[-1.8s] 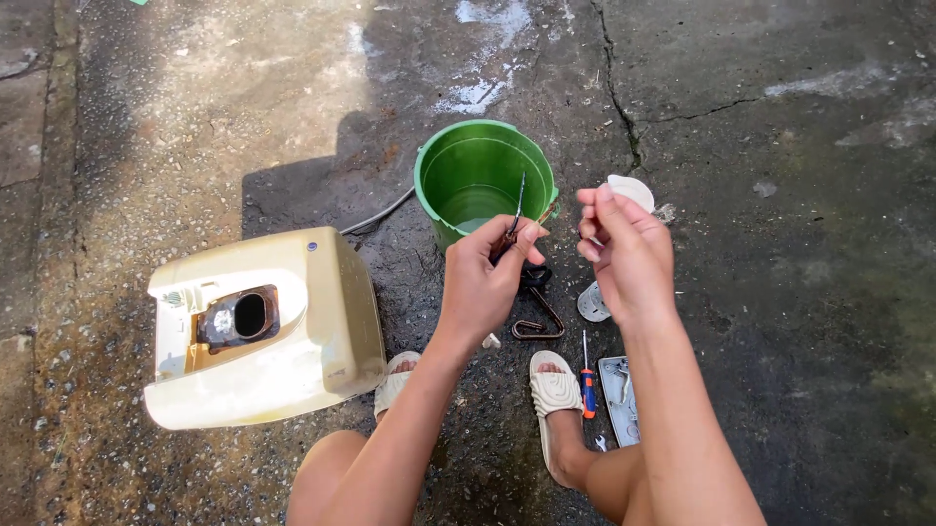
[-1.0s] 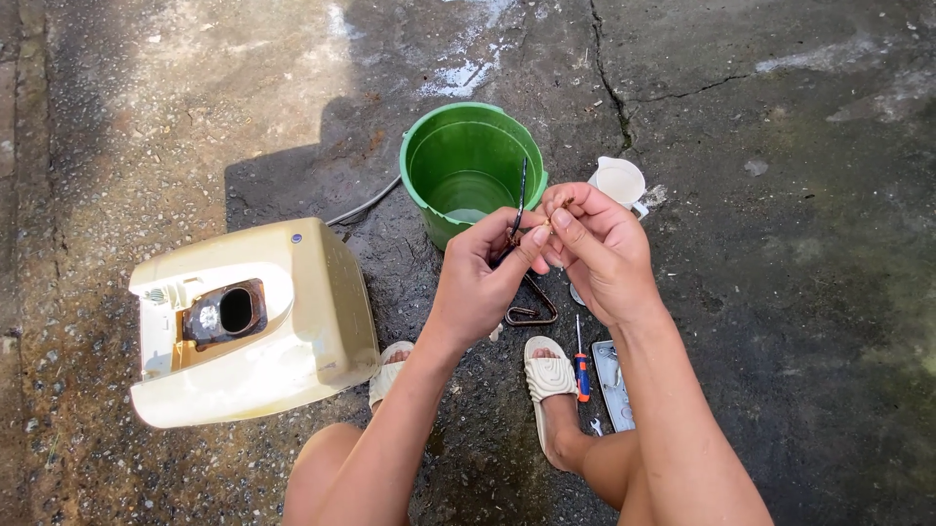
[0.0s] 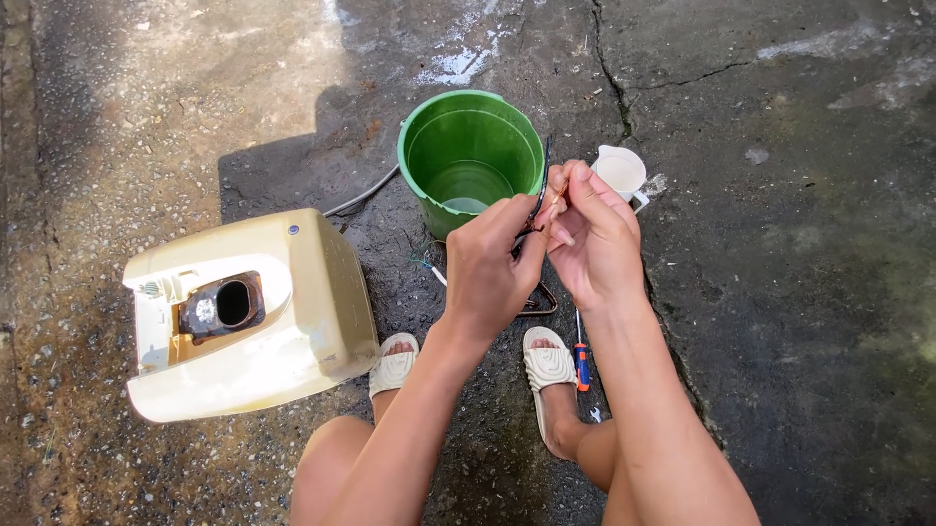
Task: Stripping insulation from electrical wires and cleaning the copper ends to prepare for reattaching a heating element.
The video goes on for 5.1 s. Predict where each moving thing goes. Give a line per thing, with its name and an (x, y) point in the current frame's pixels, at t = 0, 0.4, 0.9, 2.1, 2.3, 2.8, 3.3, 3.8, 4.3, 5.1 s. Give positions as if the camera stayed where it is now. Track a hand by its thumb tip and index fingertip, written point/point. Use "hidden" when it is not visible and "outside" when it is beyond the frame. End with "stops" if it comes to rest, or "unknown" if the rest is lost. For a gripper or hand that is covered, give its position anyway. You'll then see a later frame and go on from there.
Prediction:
grey power cable with colored wire ends: (521, 238) (489, 236) (499, 232) (499, 239) (495, 235) (498, 234) (491, 230) (493, 233) (485, 229) (495, 235)
short twisted copper wire piece: (557, 200) (534, 183) (538, 184) (534, 202) (535, 196) (538, 202) (534, 195) (537, 193) (526, 193) (539, 197)
short black wire piece: (546, 167) (505, 166) (518, 168) (504, 180) (489, 174) (504, 173) (486, 170) (489, 168) (481, 171) (491, 167)
left hand: (538, 215)/(545, 221) (527, 208)/(526, 203) (532, 210)/(529, 199) (526, 211)/(540, 221) (526, 208)/(544, 217) (535, 213)/(554, 226) (525, 205)/(544, 218) (528, 206)/(542, 219) (518, 206)/(534, 216) (538, 212)/(546, 230)
right hand: (599, 158)/(586, 165) (588, 159)/(566, 161) (550, 188)/(545, 181) (618, 154)/(603, 149) (578, 180)/(560, 182) (548, 192)/(538, 197) (561, 176)/(540, 185) (541, 200)/(541, 199) (585, 174)/(581, 216) (542, 189)/(526, 203)

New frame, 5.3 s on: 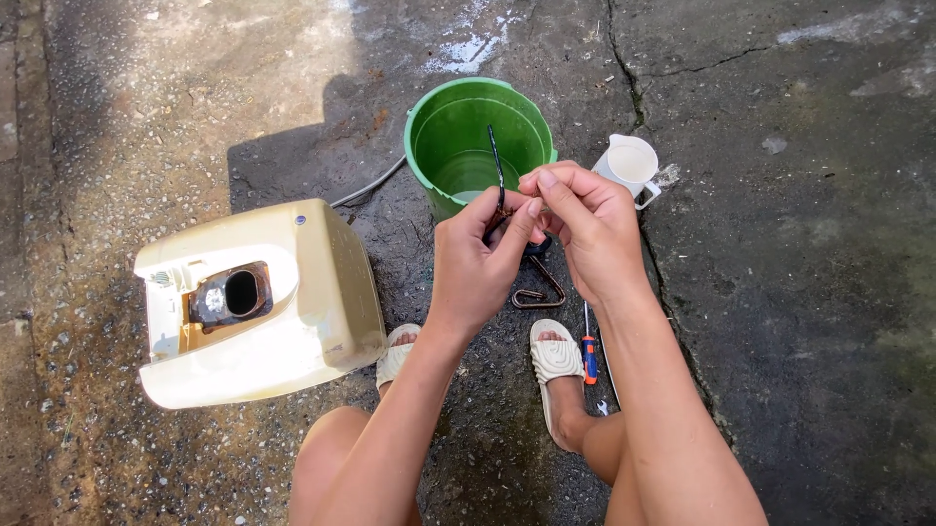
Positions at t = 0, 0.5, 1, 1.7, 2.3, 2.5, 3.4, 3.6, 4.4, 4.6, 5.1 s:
grey power cable with colored wire ends: (496, 228) (501, 223) (511, 213) (504, 224) (502, 222) (506, 219) (499, 217) stops
short twisted copper wire piece: (541, 188) (549, 190) (615, 156) (597, 174) (596, 179) (597, 181) (594, 181) (608, 193) (596, 188) (598, 187) (605, 196)
short black wire piece: (497, 153) (492, 156) (496, 157) (548, 157) (528, 158) (523, 161) (529, 156) (526, 155) (552, 171) (523, 152) (539, 174)
left hand: (535, 205)/(540, 224) (536, 210)/(543, 203) (530, 207)/(546, 186) (539, 200)/(547, 202) (529, 195)/(541, 205) (529, 197)/(541, 207) (526, 200)/(533, 199) (525, 202)/(532, 206) (528, 212)/(536, 213) (522, 205)/(535, 216) (518, 209)/(532, 225)
right hand: (544, 179)/(527, 196) (563, 168)/(542, 181) (586, 155)/(573, 154) (553, 173)/(548, 185) (540, 193)/(539, 184) (551, 188)/(549, 182) (550, 188)/(544, 182) (554, 193)/(550, 176) (552, 199)/(551, 207) (547, 198)/(546, 204) (564, 188)/(553, 200)

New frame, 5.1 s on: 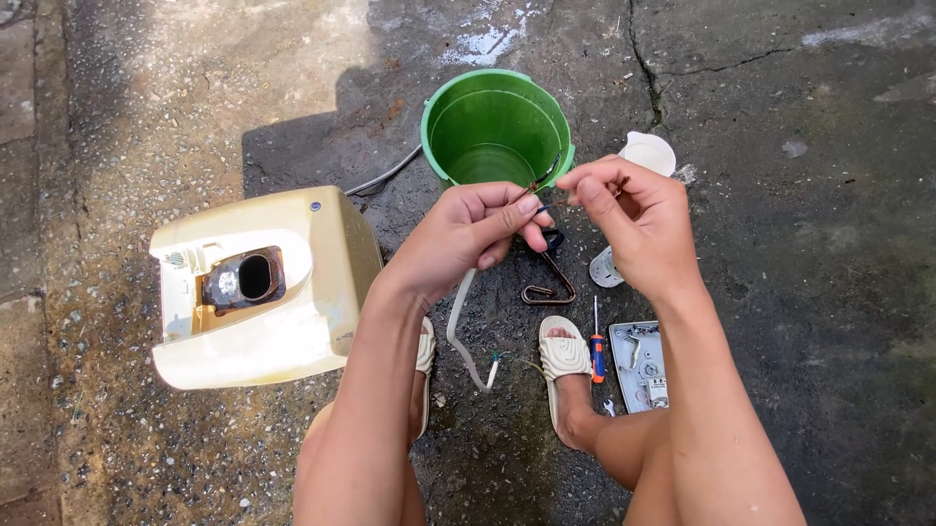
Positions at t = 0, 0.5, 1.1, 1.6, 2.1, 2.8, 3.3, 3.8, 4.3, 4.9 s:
grey power cable with colored wire ends: (506, 213) (530, 225) (532, 220) (518, 227) (516, 224) (525, 226) (510, 211) (524, 219) (514, 217) (429, 210)
short twisted copper wire piece: (619, 191) (618, 179) (617, 165) (613, 172) (607, 175) (611, 177) (624, 175) (637, 172) (611, 192) (618, 188)
short black wire piece: (553, 167) (556, 146) (599, 131) (561, 143) (567, 193) (583, 138) (547, 207) (585, 182) (549, 191) (633, 151)
left hand: (531, 201)/(544, 219) (550, 215)/(565, 217) (548, 196)/(568, 209) (550, 212)/(554, 207) (546, 209)/(556, 209) (546, 197)/(551, 209) (525, 179)/(529, 177) (558, 204)/(551, 206) (535, 184)/(548, 215) (455, 165)/(474, 189)
right hand: (577, 182)/(565, 194) (586, 168)/(561, 177) (584, 153)/(564, 155) (560, 173)/(562, 181) (573, 167)/(562, 186) (562, 161)/(552, 171) (565, 201)/(542, 186) (583, 195)/(584, 174) (540, 221)/(552, 185) (616, 166)/(631, 154)

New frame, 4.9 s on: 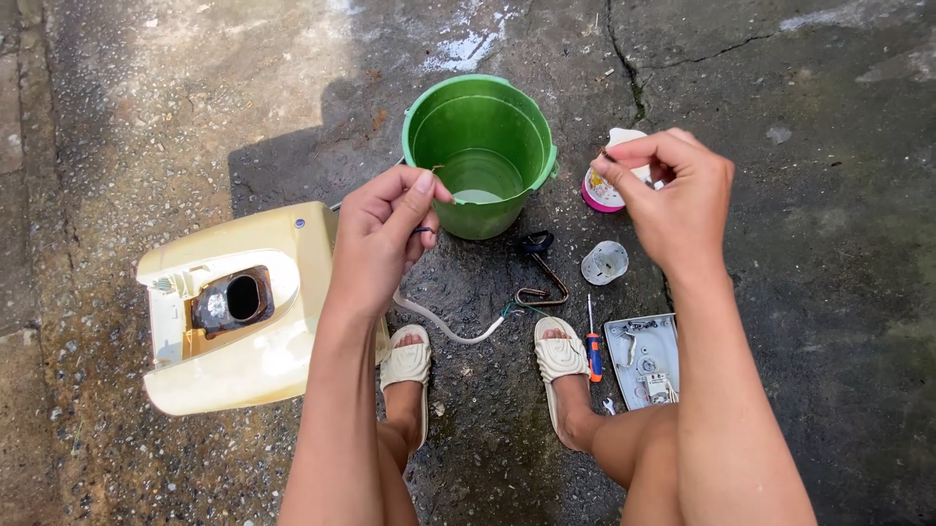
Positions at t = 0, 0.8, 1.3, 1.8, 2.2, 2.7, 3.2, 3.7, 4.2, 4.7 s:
grey power cable with colored wire ends: (409, 222) (493, 225) (493, 225) (482, 206) (485, 217) stops
short twisted copper wire piece: (593, 192) (601, 186) (612, 188) (614, 184) hidden hidden hidden hidden hidden hidden
short black wire piece: (607, 155) (557, 164) (562, 167) hidden hidden hidden hidden hidden hidden hidden
left hand: (432, 178)/(452, 200) (526, 203)/(531, 206) (518, 202)/(525, 211) (503, 199)/(507, 197) (515, 192)/(528, 202) (521, 200)/(531, 204) (525, 206)/(533, 201) (526, 204)/(546, 211) (522, 202)/(541, 222) (527, 205)/(532, 231)
right hand: (592, 170)/(606, 158) (544, 173)/(543, 177) (549, 177)/(548, 172) (555, 187)/(555, 180) (556, 188)/(548, 177) (556, 192)/(554, 189) (563, 193)/(561, 195) (559, 188)/(551, 202) (547, 201)/(544, 195) (543, 206)/(538, 205)

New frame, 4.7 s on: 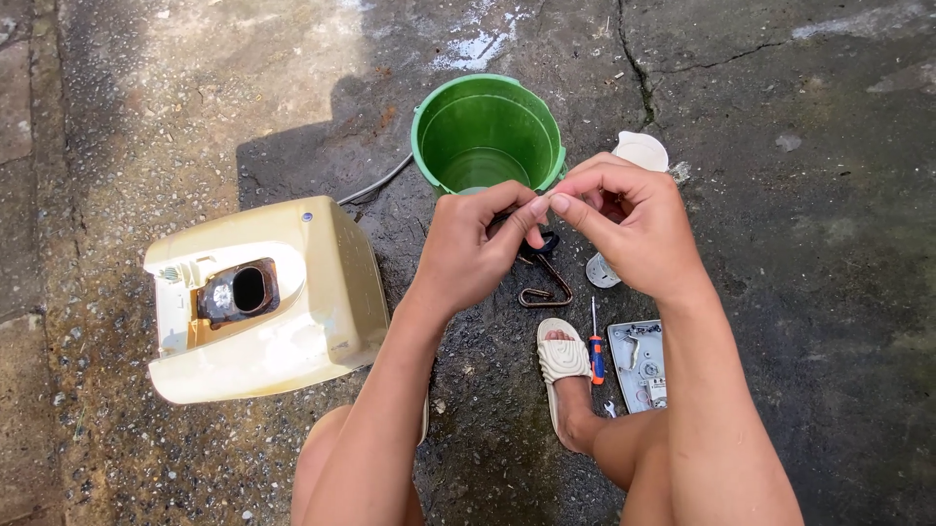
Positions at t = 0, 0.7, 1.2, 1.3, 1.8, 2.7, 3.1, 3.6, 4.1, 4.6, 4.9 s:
grey power cable with colored wire ends: (500, 221) (493, 223) (494, 242) (494, 246) (505, 270) (511, 246) (500, 256) (494, 257) (491, 250) (496, 242) (495, 243)
left hand: (540, 203)/(544, 231) (537, 195)/(542, 212) (527, 196)/(530, 225) (528, 198)/(529, 229) (542, 217)/(539, 250) (533, 202)/(544, 229) (528, 202)/(534, 232) (521, 204)/(532, 235) (524, 205)/(527, 234) (523, 197)/(529, 225) (525, 198)/(529, 225)
right hand: (557, 205)/(552, 203) (563, 195)/(560, 196) (557, 193)/(552, 190) (558, 195)/(553, 193) (574, 197)/(562, 203) (549, 197)/(550, 191) (555, 185)/(551, 189) (549, 198)/(547, 184) (544, 198)/(542, 186) (571, 187)/(553, 183) (555, 191)/(547, 193)

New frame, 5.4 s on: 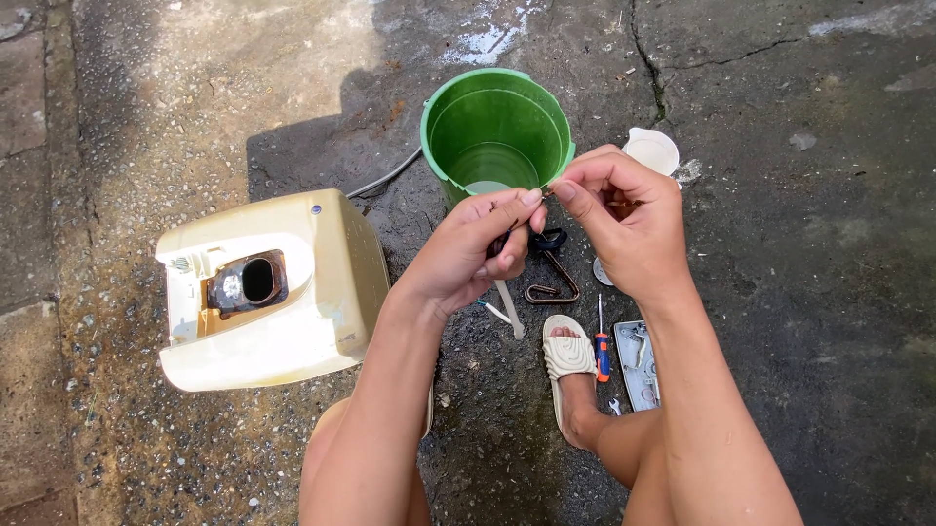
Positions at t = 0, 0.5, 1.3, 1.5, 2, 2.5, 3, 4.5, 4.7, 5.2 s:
grey power cable with colored wire ends: (499, 244) (497, 253) (515, 245) (520, 244) (519, 243) (516, 233) (522, 235) (529, 224) (522, 230) (515, 231)
short twisted copper wire piece: (622, 203) (635, 202) (631, 194) (626, 189) (665, 176) hidden hidden (617, 187) (608, 208) hidden
left hand: (529, 193)/(536, 223) (531, 200)/(537, 231) (544, 195)/(561, 220) (545, 201)/(566, 223) (536, 206)/(547, 206) (522, 218)/(524, 147) (544, 226)/(512, 135) (540, 202)/(538, 218) (546, 214)/(539, 226) (554, 206)/(563, 205)
right hand: (555, 182)/(552, 185) (561, 183)/(556, 191) (568, 175)/(555, 184) (568, 176)/(556, 191) (609, 151)/(596, 163) (549, 221)/(556, 203) (528, 226)/(521, 215) (562, 176)/(557, 176) (627, 152)/(623, 158) (616, 150)/(588, 162)

